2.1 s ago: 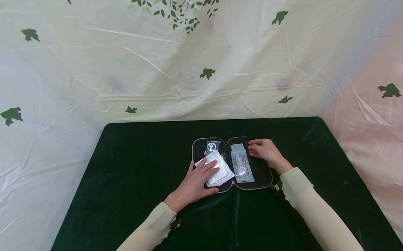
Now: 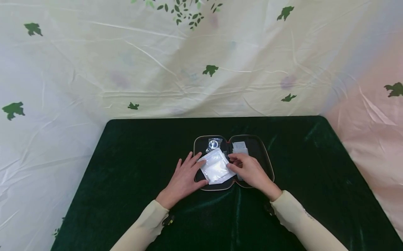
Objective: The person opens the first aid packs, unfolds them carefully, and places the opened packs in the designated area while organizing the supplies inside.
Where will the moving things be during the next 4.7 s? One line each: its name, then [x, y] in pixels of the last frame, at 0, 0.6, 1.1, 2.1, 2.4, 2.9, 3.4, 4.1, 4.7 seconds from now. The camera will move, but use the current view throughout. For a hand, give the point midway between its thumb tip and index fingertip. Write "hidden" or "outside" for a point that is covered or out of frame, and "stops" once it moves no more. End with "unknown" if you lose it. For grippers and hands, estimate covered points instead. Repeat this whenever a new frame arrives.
white square gauze packets: [216, 167] [218, 168] [227, 163] [249, 157] stops
right hand: [229, 161] [228, 162] [239, 158] [262, 153] [265, 154] [261, 152] [234, 152] [219, 156] [219, 157]

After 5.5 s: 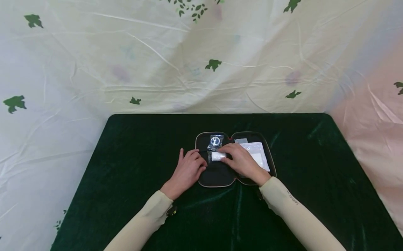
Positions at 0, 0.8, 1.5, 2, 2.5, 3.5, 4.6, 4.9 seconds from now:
wrapped white bandage roll: [219, 156] [212, 160] [209, 161] [210, 160] [211, 160] [213, 162] [212, 173] [212, 175]
left hand: [207, 168] [207, 166] [207, 166] [207, 166] [207, 166] [215, 173] stops
right hand: [220, 155] [213, 158] [211, 160] [216, 156] [221, 166] stops

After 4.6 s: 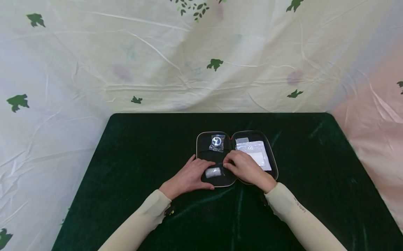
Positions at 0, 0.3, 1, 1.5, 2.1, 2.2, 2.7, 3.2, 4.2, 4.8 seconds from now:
right hand: [224, 165] [224, 165] [224, 166] [224, 164] [224, 148] [224, 145] [218, 139] [215, 140] [217, 144] [218, 146]

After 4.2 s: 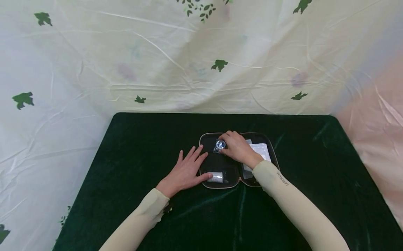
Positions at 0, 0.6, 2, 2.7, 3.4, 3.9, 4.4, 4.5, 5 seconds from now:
tape roll in clear wrapper: [220, 145] [222, 146] [224, 152] [223, 156] [223, 158] [222, 160] stops
right hand: [220, 145] [221, 147] [222, 152] [225, 152] [224, 154] [223, 156] [225, 160] [225, 160] [224, 172]

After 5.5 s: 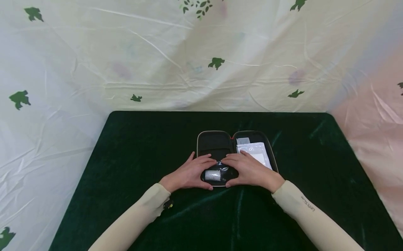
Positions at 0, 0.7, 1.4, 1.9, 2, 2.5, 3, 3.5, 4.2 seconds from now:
left hand: [216, 174] [217, 174] [218, 174] [214, 165] [213, 164] unknown
right hand: [224, 174] [225, 175] [223, 173] [228, 166] [230, 165] [243, 157] [257, 153] [261, 157] [263, 148]

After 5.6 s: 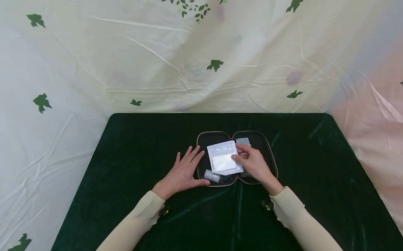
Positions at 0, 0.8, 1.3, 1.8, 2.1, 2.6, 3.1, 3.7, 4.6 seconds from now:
white square gauze packets: [225, 158] [220, 163] [220, 162] [219, 161] [218, 158] [217, 154] [216, 151] stops
right hand: [234, 150] [228, 157] [226, 170] [226, 169] [225, 167] [223, 163] [223, 153] [222, 151] [230, 153]

